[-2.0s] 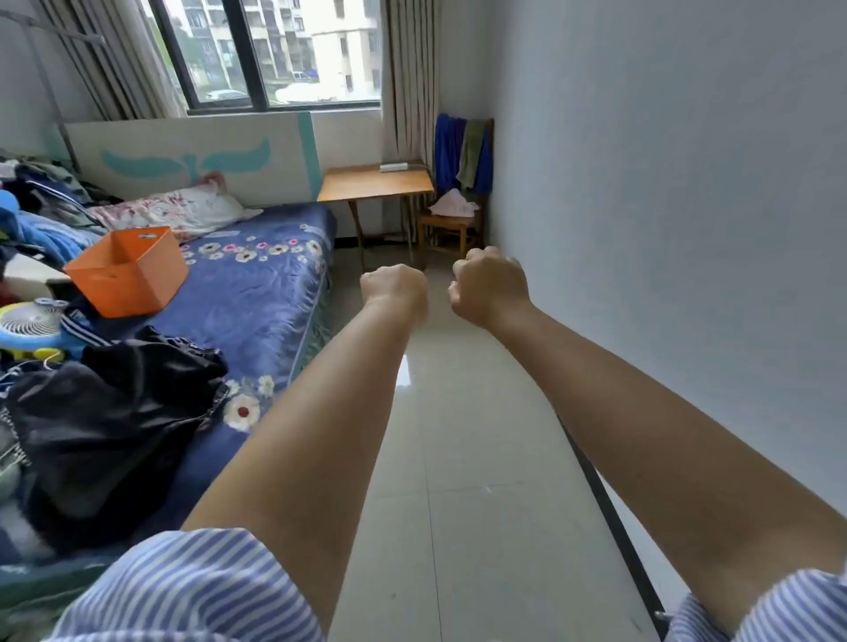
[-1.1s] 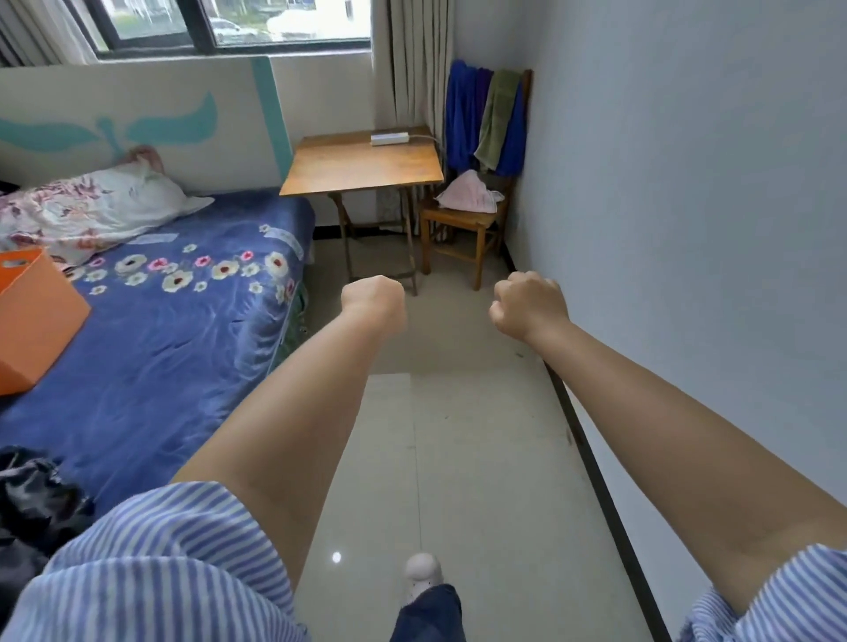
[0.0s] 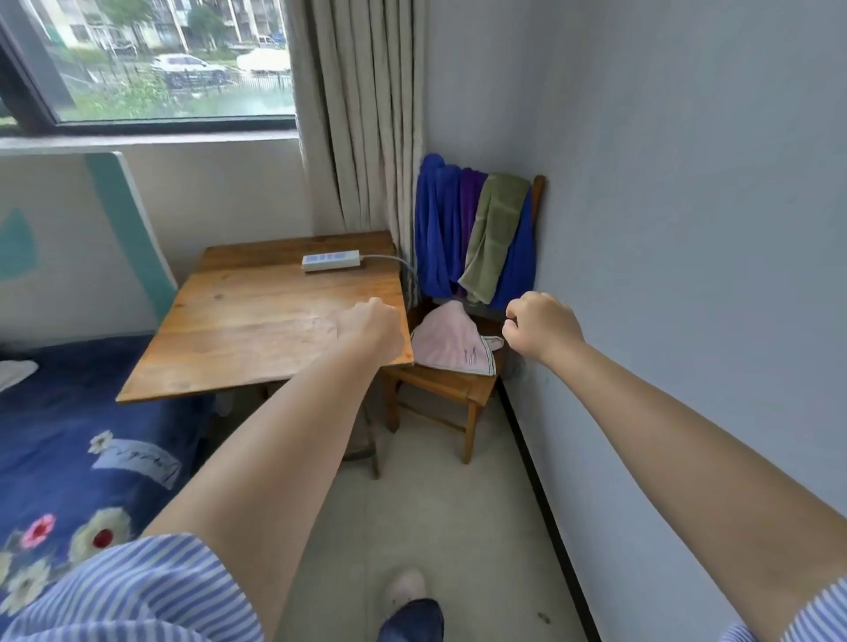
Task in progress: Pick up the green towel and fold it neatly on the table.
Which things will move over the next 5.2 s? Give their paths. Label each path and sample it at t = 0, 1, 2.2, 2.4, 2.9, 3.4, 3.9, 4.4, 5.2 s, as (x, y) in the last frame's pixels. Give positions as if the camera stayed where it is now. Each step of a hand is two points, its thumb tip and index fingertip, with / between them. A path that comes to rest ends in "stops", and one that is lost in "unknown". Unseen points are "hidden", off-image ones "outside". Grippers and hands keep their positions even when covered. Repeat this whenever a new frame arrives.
green striped towel: (492, 238) (492, 238) (498, 228) (498, 209) (426, 133) (240, 272) (226, 319) (279, 326) (288, 338)
left hand: (390, 325)/(385, 323) (473, 174)/(472, 175) (490, 182)/(492, 183) (495, 153)/(496, 157) (393, 81)/(397, 78) (223, 196)/(226, 200) (215, 246)/(219, 247) (237, 287)/(241, 290) (243, 310)/(242, 302)
right hand: (511, 313)/(512, 312) (514, 179)/(516, 183) (522, 181)/(521, 183) (525, 154)/(523, 157) (437, 77)/(435, 78) (303, 185)/(301, 183) (254, 264)/(246, 262) (323, 281)/(320, 280) (337, 297)/(335, 290)

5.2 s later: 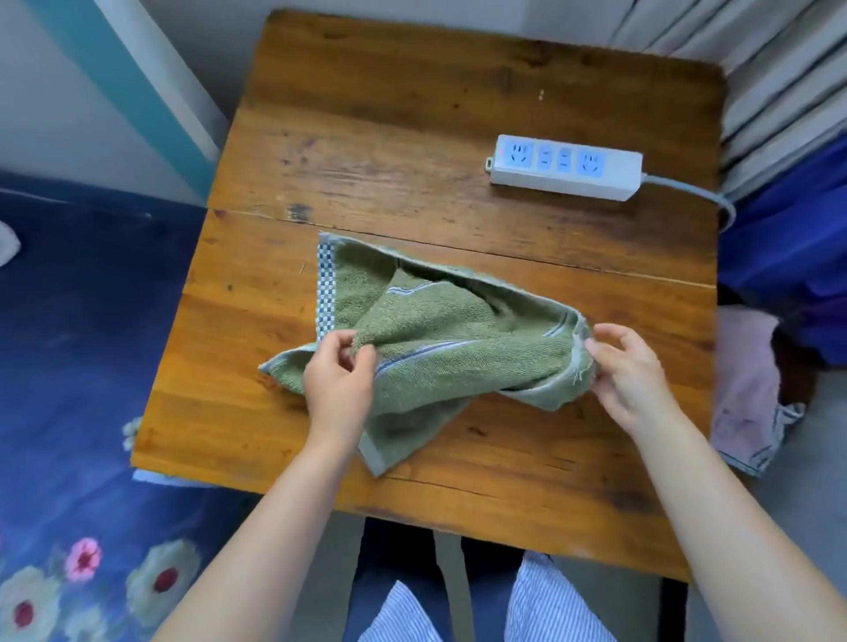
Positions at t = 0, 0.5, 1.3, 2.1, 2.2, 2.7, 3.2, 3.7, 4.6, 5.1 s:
green striped towel: (434, 347) (420, 342) (428, 362) (384, 360) (378, 358) (383, 359) (321, 294) outside (371, 339) (386, 386)
left hand: (364, 346)/(365, 351) (422, 424)/(433, 386) (369, 393)/(394, 368) (340, 415)/(350, 397) (353, 441)/(361, 405) (335, 369)/(326, 350) (166, 95)/(161, 96) unknown
right hand: (580, 346)/(585, 332) (553, 357)/(559, 353) (596, 359)/(590, 362) (543, 376)/(530, 381) (523, 409)/(511, 408) (532, 398)/(523, 402) (540, 176)/(531, 166) outside (515, 438)/(515, 447) (501, 385)/(496, 397)

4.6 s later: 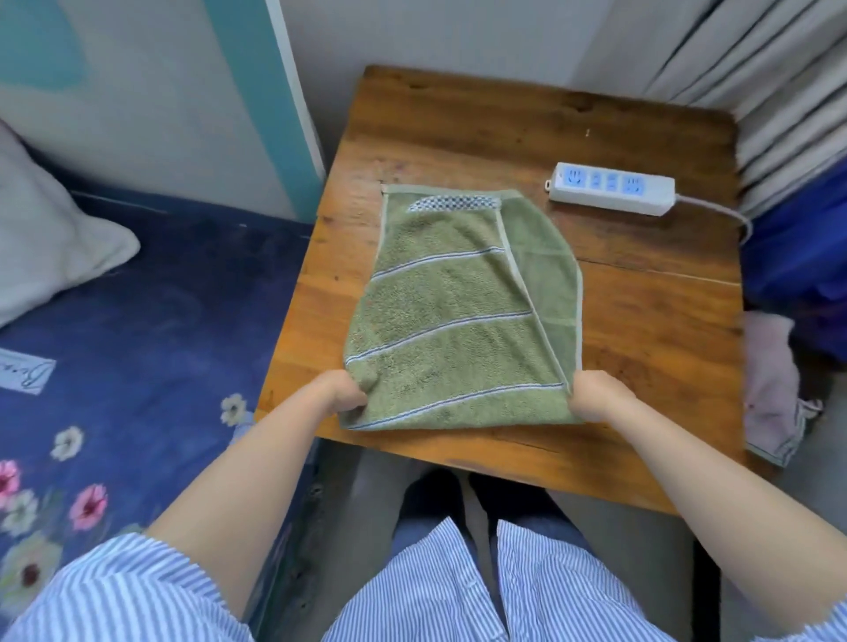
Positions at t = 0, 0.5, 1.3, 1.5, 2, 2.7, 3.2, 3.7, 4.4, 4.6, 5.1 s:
green striped towel: (463, 318) (474, 357) (476, 350) (474, 353) (485, 351) (491, 356) (488, 336) (487, 334) (477, 352) stops
left hand: (364, 395)/(346, 394) (376, 342)/(359, 347) (435, 262)/(441, 254) (443, 285)/(440, 256) (427, 303)/(418, 296) (427, 249)/(420, 253) (426, 215)/(419, 215) (423, 236)/(421, 232) (377, 241)/(371, 250) (380, 252)/(373, 256) (383, 229)/(381, 230)
right hand: (583, 400)/(582, 408) (569, 357)/(567, 365) (501, 262)/(500, 234) (498, 259)/(491, 237) (562, 277)/(564, 280) (604, 303)/(599, 280) (575, 251)/(568, 254) (557, 267)/(538, 238) (556, 273)/(557, 270) (564, 243)/(562, 245) (564, 251)/(563, 232)

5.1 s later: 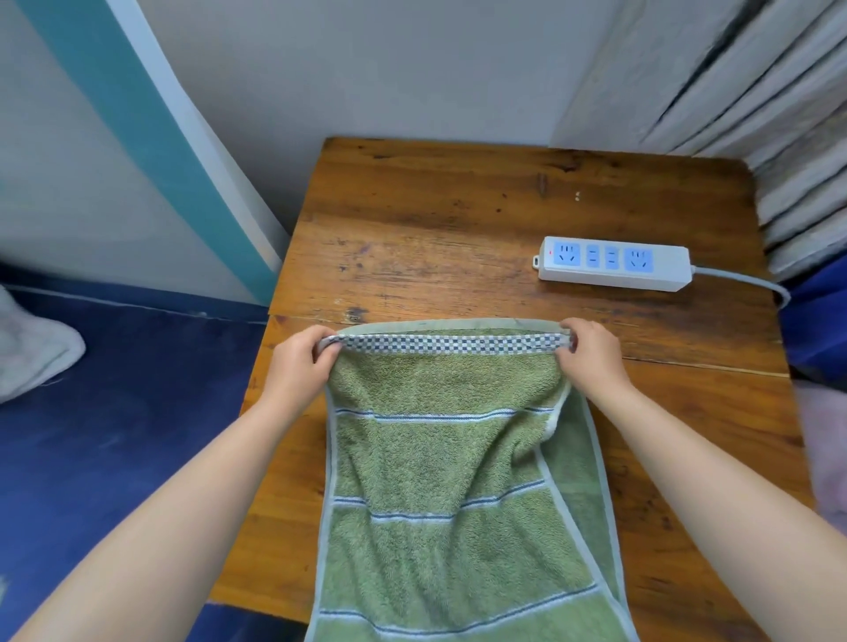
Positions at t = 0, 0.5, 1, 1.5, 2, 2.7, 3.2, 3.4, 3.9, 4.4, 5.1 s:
green striped towel: (457, 483) (459, 478) (459, 476) (457, 483) (417, 357) (360, 280) (380, 227) (364, 108) (413, 354) (421, 402) (424, 426)
left hand: (337, 339)/(336, 338) (337, 329)/(327, 334) (350, 343)/(339, 344) (324, 332)/(301, 338) (87, 177)/(125, 162) outside outside outside/(10, 5) (245, 459)/(263, 450) (265, 567)/(288, 549) (371, 361)/(377, 344)
right hand: (562, 347)/(559, 320) (566, 334)/(560, 332) (563, 335)/(558, 334) (593, 330)/(592, 326) (695, 208)/(669, 212) outside outside outside (565, 430)/(551, 429) (560, 545)/(539, 520) (440, 350)/(428, 324)

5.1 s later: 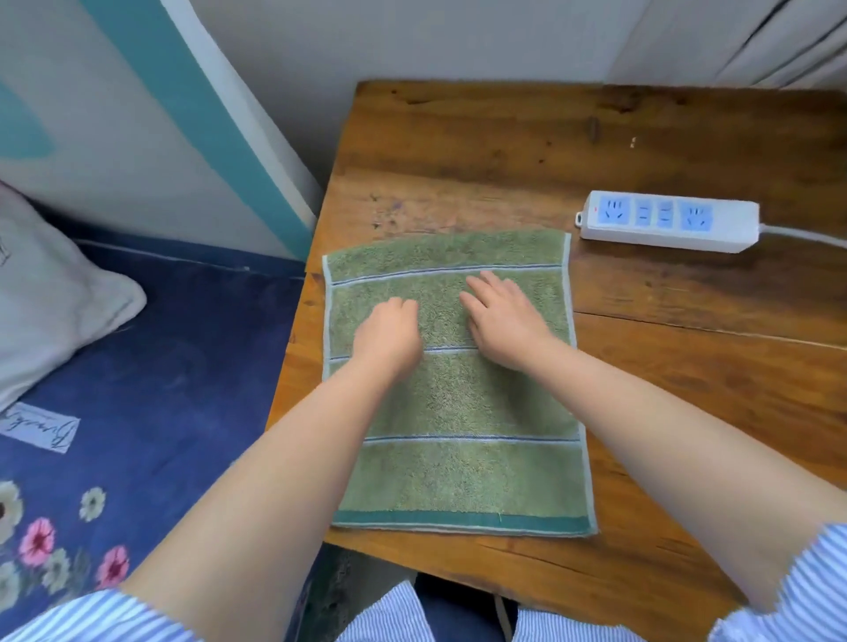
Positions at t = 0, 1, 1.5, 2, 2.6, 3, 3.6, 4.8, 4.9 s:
green striped towel: (454, 384) (454, 384) (454, 386) (446, 425) (444, 468) (448, 455) (448, 461) (441, 453) (440, 453)
left hand: (402, 321)/(409, 304) (353, 261)/(345, 233) (336, 254)/(341, 251) (322, 366)/(319, 357) (309, 533)/(305, 547) (303, 578)/(320, 556) (396, 420)/(386, 381) (457, 482)/(438, 422) (458, 479)/(439, 420)
right hand: (471, 312)/(460, 285) (511, 247)/(527, 215) (543, 239)/(542, 235) (586, 361)/(576, 350) (608, 537)/(590, 525) (599, 562)/(581, 552) (432, 434)/(427, 389) (562, 503)/(597, 498) (565, 501)/(585, 503)

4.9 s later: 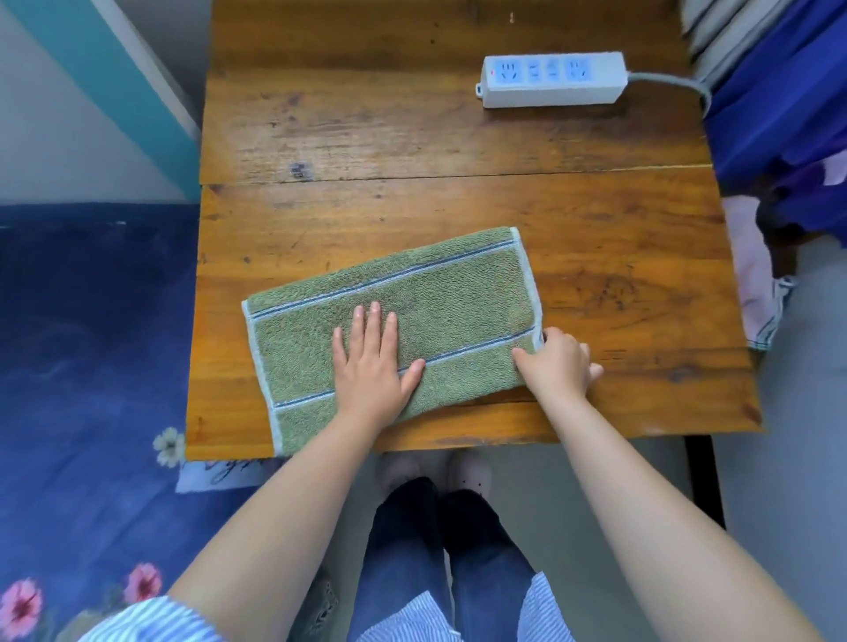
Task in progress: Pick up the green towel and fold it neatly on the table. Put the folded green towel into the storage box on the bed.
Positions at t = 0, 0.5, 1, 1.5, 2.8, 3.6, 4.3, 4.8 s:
green striped towel: (394, 336) (405, 312) (368, 342) (354, 346) (351, 347) (359, 415) outside hidden
left hand: (418, 355)/(386, 306) (381, 254)/(389, 263) (331, 240)/(323, 247) (281, 311)/(261, 293) (382, 413)/(346, 379) (358, 551)/(367, 503) outside unknown
right hand: (520, 346)/(537, 345) (522, 277)/(510, 266) (445, 398)/(410, 376) (372, 440)/(349, 422) (449, 353)/(415, 323) (468, 433)/(421, 429) outside unknown

